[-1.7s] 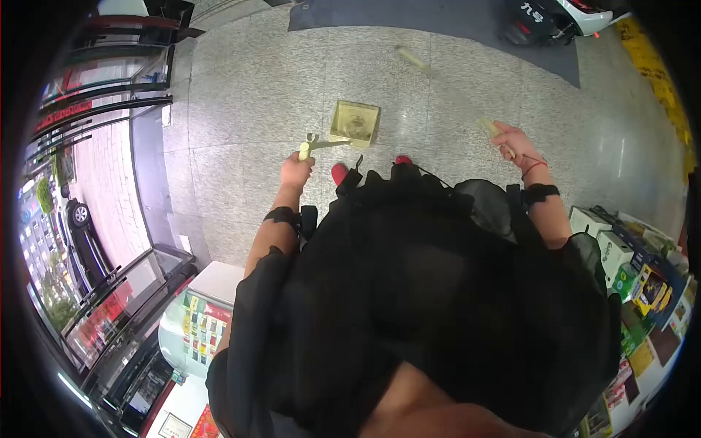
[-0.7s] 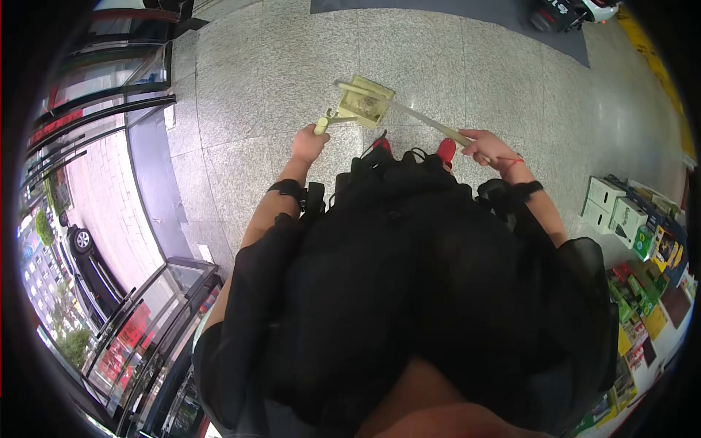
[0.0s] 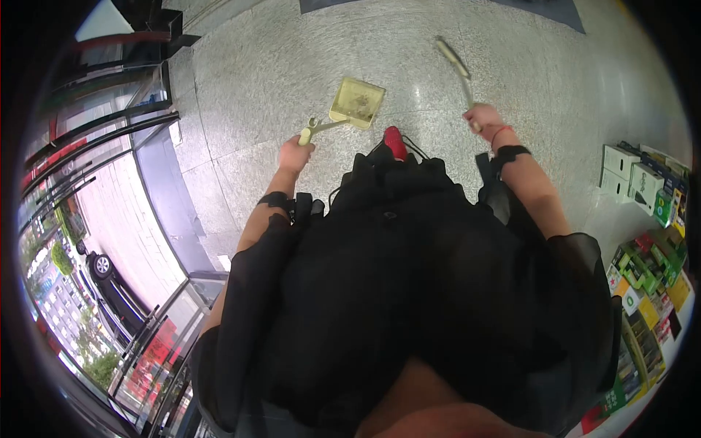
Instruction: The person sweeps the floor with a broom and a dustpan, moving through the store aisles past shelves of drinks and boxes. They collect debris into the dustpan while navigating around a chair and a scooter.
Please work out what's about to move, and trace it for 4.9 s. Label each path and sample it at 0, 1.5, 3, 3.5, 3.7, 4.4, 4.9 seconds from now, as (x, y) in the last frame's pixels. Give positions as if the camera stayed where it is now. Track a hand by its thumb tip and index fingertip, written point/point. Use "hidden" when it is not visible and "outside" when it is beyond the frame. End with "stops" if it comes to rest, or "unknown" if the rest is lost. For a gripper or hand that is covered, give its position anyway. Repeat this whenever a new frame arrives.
pale yellow long-handled dustpan: (356, 104) (329, 174) (238, 175) (229, 164) (225, 157) (212, 133) (199, 148)
pale yellow broom: (464, 85) (418, 193) (262, 185) (291, 120) (300, 107) (224, 120) (246, 97)
left hand: (311, 147)/(309, 144) (282, 197)/(281, 191) (215, 201)/(216, 199) (205, 193)/(206, 190) (200, 189)/(202, 186) (188, 174)/(189, 174) (180, 188)/(181, 187)
right hand: (466, 119)/(469, 117) (419, 232)/(420, 225) (288, 214)/(290, 193) (307, 159)/(316, 144) (302, 134)/(305, 132) (249, 152)/(257, 134) (253, 125)/(258, 122)

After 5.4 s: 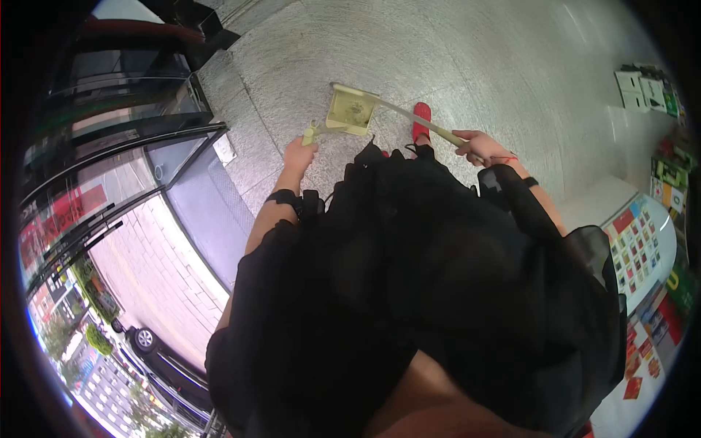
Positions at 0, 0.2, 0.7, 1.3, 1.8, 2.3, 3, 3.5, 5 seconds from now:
pale yellow long-handled dustpan: (349, 113) (356, 122) (395, 142) (450, 166) (483, 195) (506, 201) (547, 182) (571, 170) (609, 179)
pale yellow broom: (401, 111) (444, 120) (511, 183) (490, 207) (537, 266) (526, 241) (575, 248) (581, 203) (623, 208)
left hand: (314, 147)/(312, 146) (316, 150)/(313, 149) (345, 157)/(343, 154) (414, 175)/(409, 170) (453, 200)/(448, 193) (486, 206)/(480, 198) (528, 180)/(523, 174) (556, 170)/(550, 164) (603, 177)/(599, 172)
right hand: (460, 155)/(451, 137) (490, 187)/(487, 168) (502, 200)/(503, 200) (503, 269)/(505, 250) (529, 283)/(531, 281) (523, 278)/(525, 262) (570, 262)/(570, 263) (582, 240)/(579, 228) (624, 248)/(622, 239)

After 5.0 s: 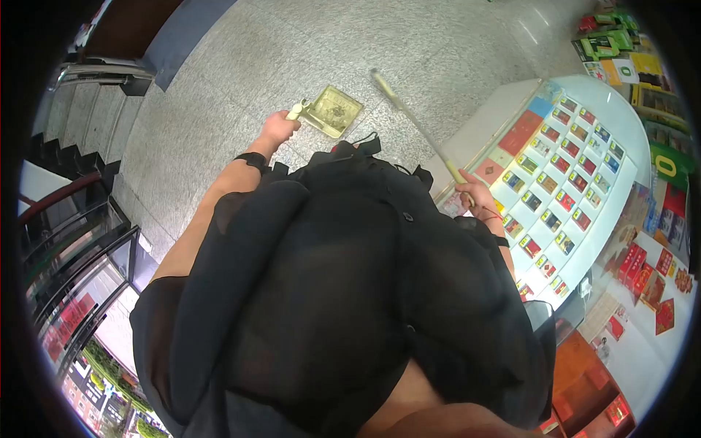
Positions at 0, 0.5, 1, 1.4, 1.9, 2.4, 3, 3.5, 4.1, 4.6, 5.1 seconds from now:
pale yellow long-handled dustpan: (332, 113) (353, 72) (377, 23) (395, 14) (440, 15) (467, 15) (486, 12) outside outside outside (552, 4)
pale yellow broom: (416, 126) (458, 97) (431, 39) (497, 53) (480, 28) (531, 41) (524, 33) (550, 21) (551, 18) (567, 25) (591, 62)
left hand: (297, 126)/(295, 123) (316, 85)/(313, 85) (347, 33)/(342, 35) (360, 21)/(356, 23) (410, 16)/(405, 17) (443, 8)/(436, 9) (470, 8)/(463, 9) outside outside outside outside
right hand: (457, 187)/(459, 171) (463, 124)/(465, 124) (475, 70)/(469, 67) (511, 79)/(510, 81) (510, 62)/(501, 57) (555, 78)/(548, 74) (545, 60)/(538, 57) (575, 57)/(570, 56) (558, 36)/(557, 36) (587, 50)/(582, 51) (591, 67)/(590, 68)

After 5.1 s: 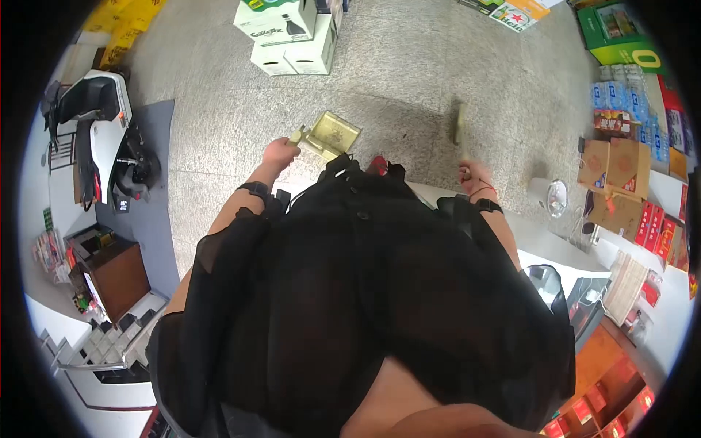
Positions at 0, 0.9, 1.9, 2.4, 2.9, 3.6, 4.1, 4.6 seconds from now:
pale yellow long-handled dustpan: (333, 136) (373, 85) (392, 23) (416, 16) (448, 10) (446, 1) outside outside
pale yellow broom: (462, 140) (492, 115) (448, 40) (513, 41) (492, 18) (533, 22) outside (536, 3)
left hand: (297, 151)/(294, 150) (336, 87)/(333, 87) (368, 29)/(364, 31) (386, 23)/(381, 26) (429, 12)/(423, 14) (424, 2)/(418, 3) outside outside
right hand: (461, 161)/(463, 160) (504, 154)/(503, 148) (493, 70)/(486, 67) (520, 57)/(522, 59) (527, 40)/(517, 38) (538, 31)/(539, 32) outside (555, 23)/(553, 26)

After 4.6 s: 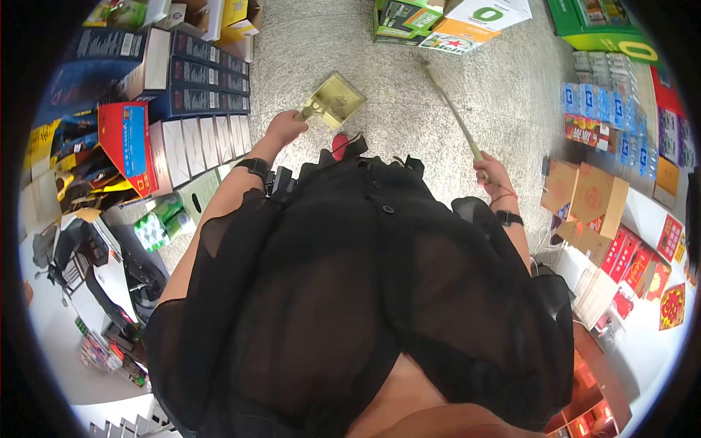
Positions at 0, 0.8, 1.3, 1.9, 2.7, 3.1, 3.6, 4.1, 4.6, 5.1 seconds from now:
pale yellow long-handled dustpan: (334, 102) (449, 107) (497, 116) (535, 116) (568, 121) (579, 130) (588, 144) (592, 144) (598, 128) (601, 111)
pale yellow broom: (453, 111) (491, 137) (551, 182) (556, 153) (578, 155) (598, 164) (606, 170) (606, 174) (614, 165) (612, 134)
left hand: (304, 127)/(301, 124) (418, 111)/(409, 108) (476, 112)/(466, 107) (521, 108)/(513, 103) (559, 113)/(552, 108) (571, 126)/(565, 121) (583, 139)/(579, 135) (588, 137)/(584, 133) (593, 125)/(588, 121) (597, 109)/(592, 107)
right hand: (475, 163)/(477, 152) (516, 195)/(511, 181) (547, 199)/(546, 198) (564, 202)/(560, 191) (582, 187)/(577, 179) (600, 198)/(597, 191) (601, 187)/(601, 186) (611, 203)/(607, 193) (614, 181)/(611, 178) (621, 162)/(616, 156)

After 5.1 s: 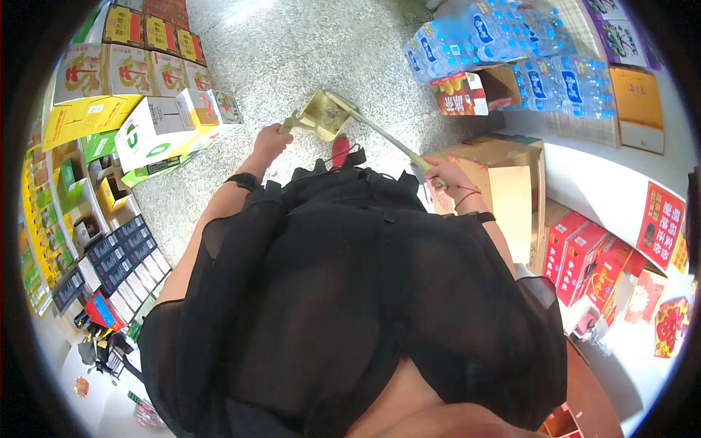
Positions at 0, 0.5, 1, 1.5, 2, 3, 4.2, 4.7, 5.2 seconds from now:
pale yellow long-handled dustpan: (325, 115) (319, 93) (344, 56) (364, 30) (366, 20) (303, 35) (225, 70) (215, 45) (214, 29)
pale yellow broom: (381, 131) (416, 67) (398, 44) outside outside outside (236, 28) outside (215, 1)
left hand: (290, 137)/(288, 137) (280, 121)/(277, 122) (310, 86)/(306, 88) (332, 55)/(328, 58) (343, 42)/(338, 47) (296, 55)/(291, 61) (225, 109)/(227, 113) (224, 78)/(225, 84) (217, 58)/(218, 63)
right hand: (426, 174)/(422, 162) (428, 97)/(430, 96) (463, 67)/(449, 61) (467, 4)/(469, 4) (456, 19)/(453, 16) outside (281, 2)/(276, 6) outside outside

